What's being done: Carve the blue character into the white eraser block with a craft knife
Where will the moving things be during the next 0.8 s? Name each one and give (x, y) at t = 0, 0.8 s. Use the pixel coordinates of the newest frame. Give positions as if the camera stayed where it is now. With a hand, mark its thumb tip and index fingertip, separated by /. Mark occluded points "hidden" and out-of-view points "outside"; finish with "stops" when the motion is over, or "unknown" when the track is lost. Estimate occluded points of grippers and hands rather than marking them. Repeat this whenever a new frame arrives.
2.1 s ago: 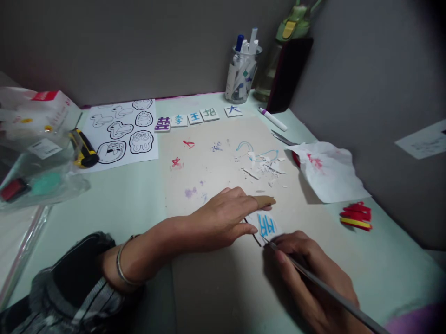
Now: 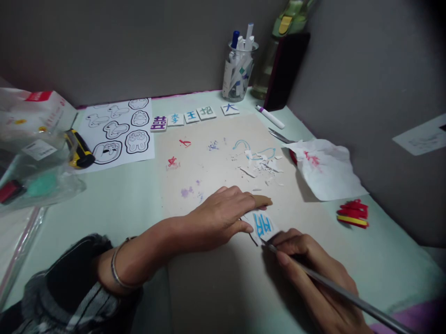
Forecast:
silver craft knife: (334, 288) (373, 277)
left hand: (255, 227)/(271, 206) (250, 228)/(274, 198)
right hand: (277, 249)/(279, 263) (312, 227)/(297, 220)

